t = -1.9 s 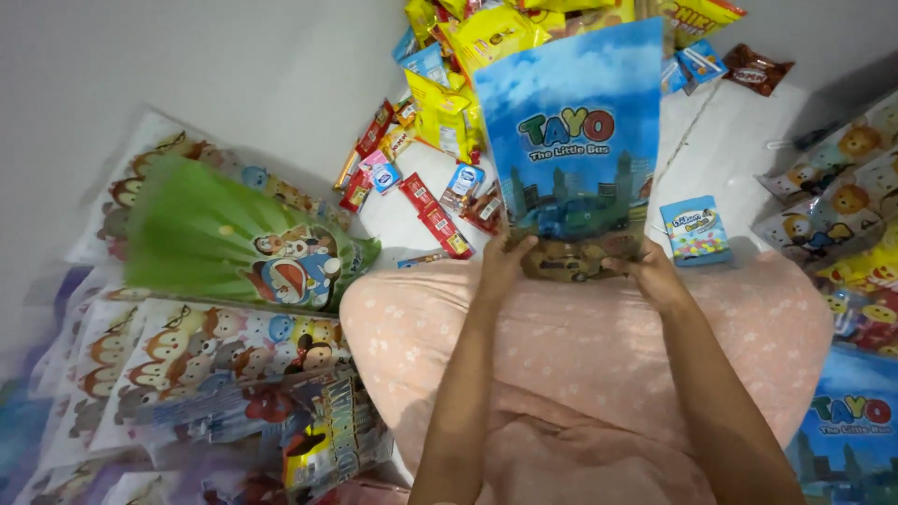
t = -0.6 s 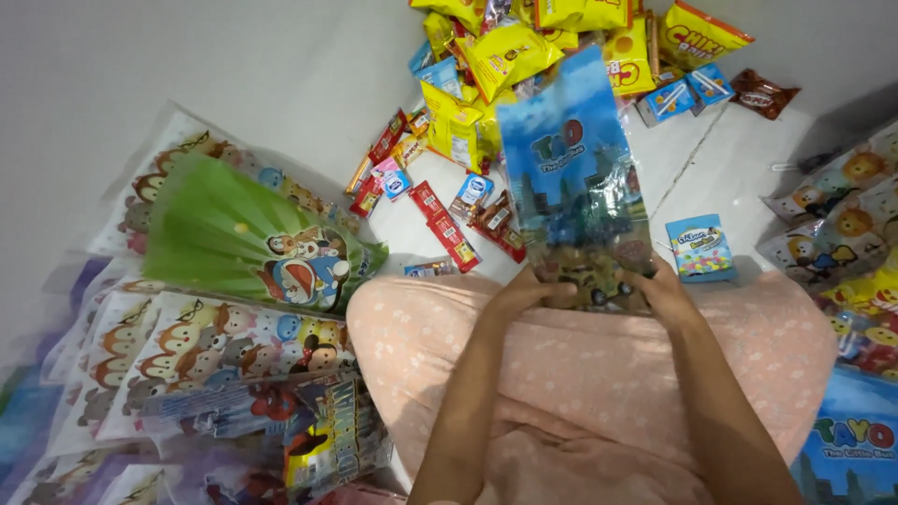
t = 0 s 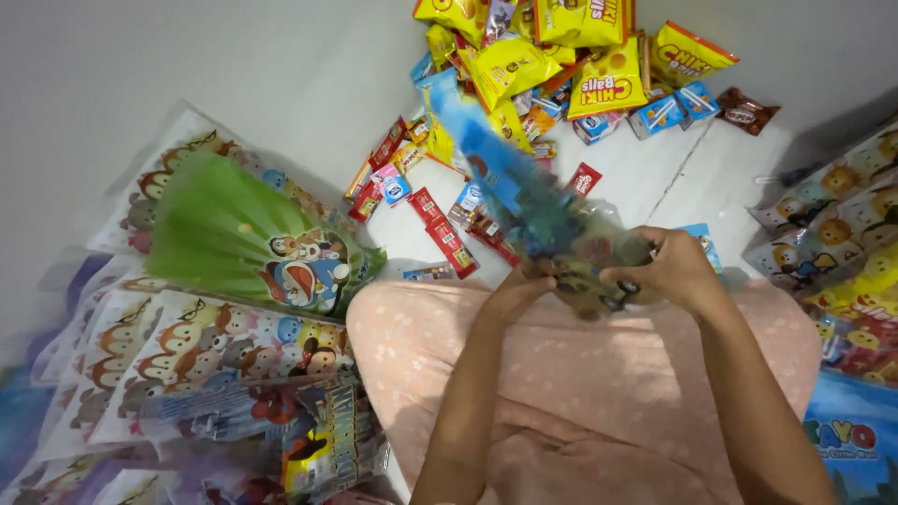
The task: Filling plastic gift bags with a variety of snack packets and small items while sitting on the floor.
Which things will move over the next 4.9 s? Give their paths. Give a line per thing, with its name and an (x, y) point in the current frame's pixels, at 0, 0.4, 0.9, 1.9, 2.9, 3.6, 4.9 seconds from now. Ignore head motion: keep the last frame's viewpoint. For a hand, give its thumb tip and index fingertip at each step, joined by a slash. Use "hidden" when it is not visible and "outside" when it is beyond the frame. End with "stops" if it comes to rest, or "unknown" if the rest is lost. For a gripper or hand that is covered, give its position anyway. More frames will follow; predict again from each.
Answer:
blue Tayo gift bag: (530, 199) (555, 173) (556, 183) (554, 194) (554, 200) (606, 207) (635, 249)
left hand: (556, 284)/(554, 252) (572, 276)/(560, 254) (564, 271)/(532, 251) (567, 278)/(523, 257) (555, 275)/(525, 263) (547, 265)/(531, 247) (588, 230)/(595, 224)
right hand: (606, 281)/(621, 251) (610, 274)/(619, 246) (601, 272)/(625, 248) (580, 284)/(620, 254) (580, 271)/(614, 256) (603, 272)/(610, 254) (721, 218)/(708, 207)

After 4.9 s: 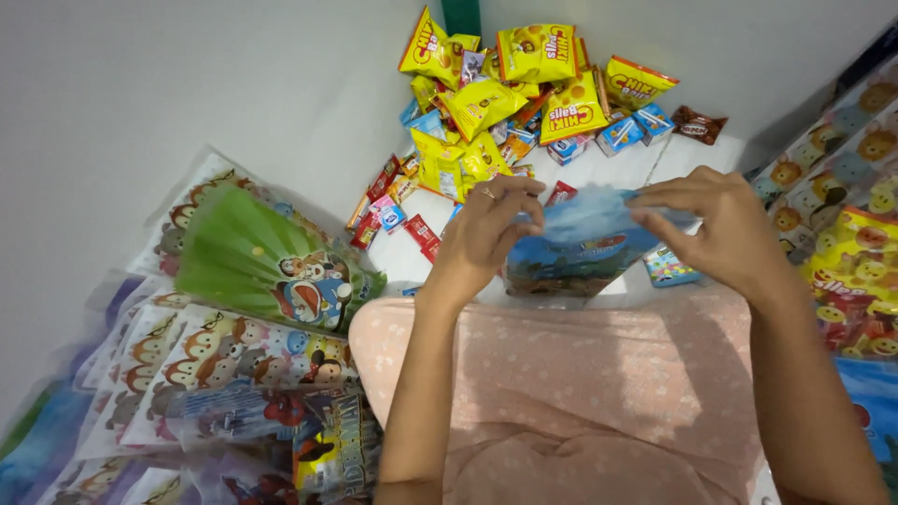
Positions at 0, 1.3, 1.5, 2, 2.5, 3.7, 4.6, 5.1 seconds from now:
blue Tayo gift bag: (578, 245) (599, 288) (599, 293) (604, 277) (586, 272) (591, 241) (569, 223) (576, 233)
yellow Chiki Balls packet: (441, 164) (436, 147) (436, 148) (394, 148) (419, 129) (584, 255) (592, 209) (582, 220)
dark brown snack packet: (699, 125) (699, 125) (699, 125) (699, 125) (699, 125) (699, 125) (699, 125) (684, 100)
small blue wafer box: (652, 122) (652, 122) (652, 122) (652, 122) (652, 122) (652, 122) (652, 122) (651, 101)
left hand: (532, 231)/(536, 225) (472, 156)/(412, 158) (469, 149)/(416, 158) (369, 179)/(376, 168) (381, 139)/(399, 126) (557, 247)/(539, 237) (500, 199)/(492, 183) unknown
right hand: (648, 214)/(638, 206) (662, 247)/(650, 231) (667, 261)/(657, 251) (664, 232)/(656, 222) (640, 224)/(638, 214) (676, 195)/(655, 184) (699, 147)/(703, 144) (631, 120)/(687, 95)

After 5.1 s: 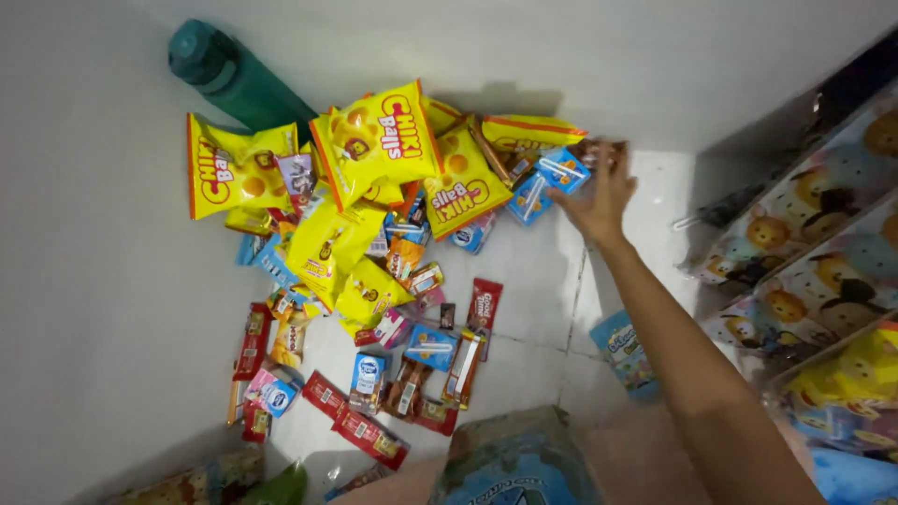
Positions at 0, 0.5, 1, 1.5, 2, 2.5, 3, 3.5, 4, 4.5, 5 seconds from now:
blue Tayo gift bag: (512, 470) (532, 496) (487, 423) (583, 234) (655, 115) (658, 78) (663, 105) (676, 101) (657, 163) stops
light blue candy packet: (624, 353) (624, 353) (624, 353) (624, 353) (624, 353) (624, 353) (624, 353) (624, 353) (618, 402) (643, 378) (636, 372)
small blue and brown snack packet: outside outside outside outside outside outside outside outside (375, 499) (388, 483) (327, 464)
small blue wafer box: (563, 171) (469, 299) (460, 310) stops
small blue wafer box: (530, 198) (468, 337) (463, 350) stops
yellow Chiki Balls packet: (530, 136) (529, 192) (542, 224) stops
right hand: (543, 189)/(604, 138) (485, 307)/(473, 280) outside (863, 499)/(867, 493) outside outside (877, 35)/(853, 28) (809, 78)/(784, 13) (600, 390)/(605, 386) (619, 435)/(656, 386) (617, 412)/(678, 383)

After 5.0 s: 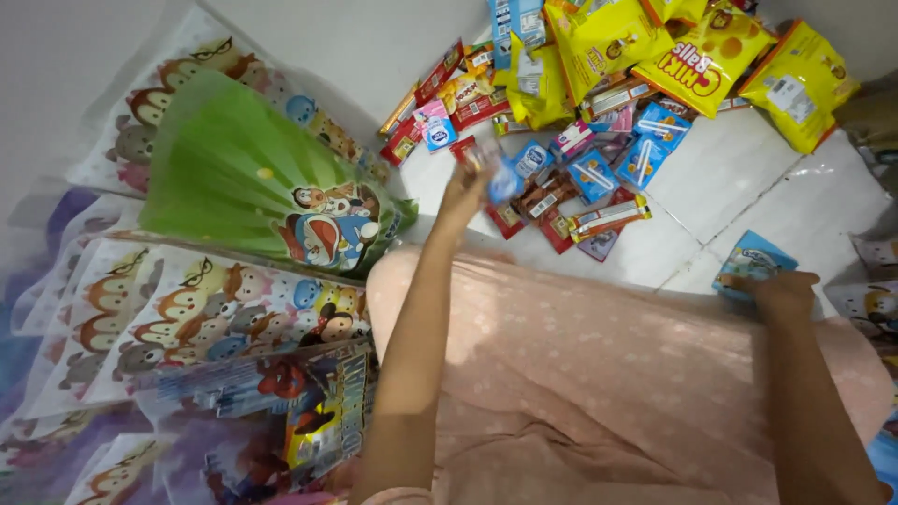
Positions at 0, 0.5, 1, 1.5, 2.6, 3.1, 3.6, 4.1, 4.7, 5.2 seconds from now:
stack of blue Tayo gift bags: outside outside outside outside outside outside outside (850, 354) (838, 275) (784, 244)
light blue candy packet: (754, 267) (738, 251) (680, 198) (533, 164) stops
small blue and brown snack packet: (491, 171) (492, 118) (492, 118) hidden hidden hidden hidden hidden hidden hidden
red sachet strip: (494, 208) (503, 194) (499, 196) (495, 209) (584, 145) stops
left hand: (489, 175)/(484, 167) (504, 192)/(487, 177) (510, 207)/(496, 189) (494, 214)/(498, 211) (551, 225)/(543, 201) (542, 221)/(538, 199) (546, 221)/(545, 199) (646, 302)/(653, 276) (658, 269)/(652, 246) (673, 299)/(650, 299)
right hand: (726, 280)/(797, 283) (719, 267)/(775, 265) (693, 199)/(703, 198) (840, 302)/(839, 285) (839, 430)/(833, 407) outside (706, 319)/(702, 321) (702, 290)/(707, 276) outside (704, 285)/(729, 264)

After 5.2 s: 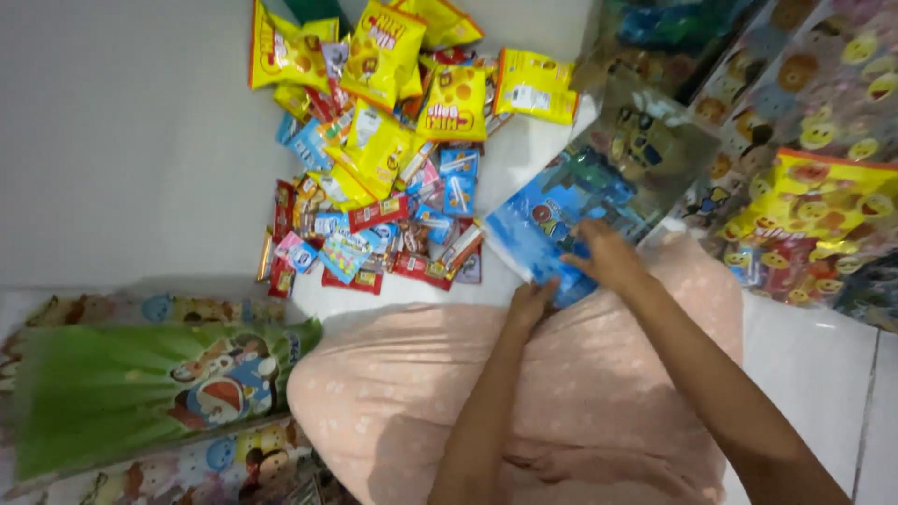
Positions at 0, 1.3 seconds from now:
left hand: (563, 279)/(554, 286) (530, 269)/(530, 260)
right hand: (567, 260)/(576, 232) (564, 263)/(563, 259)

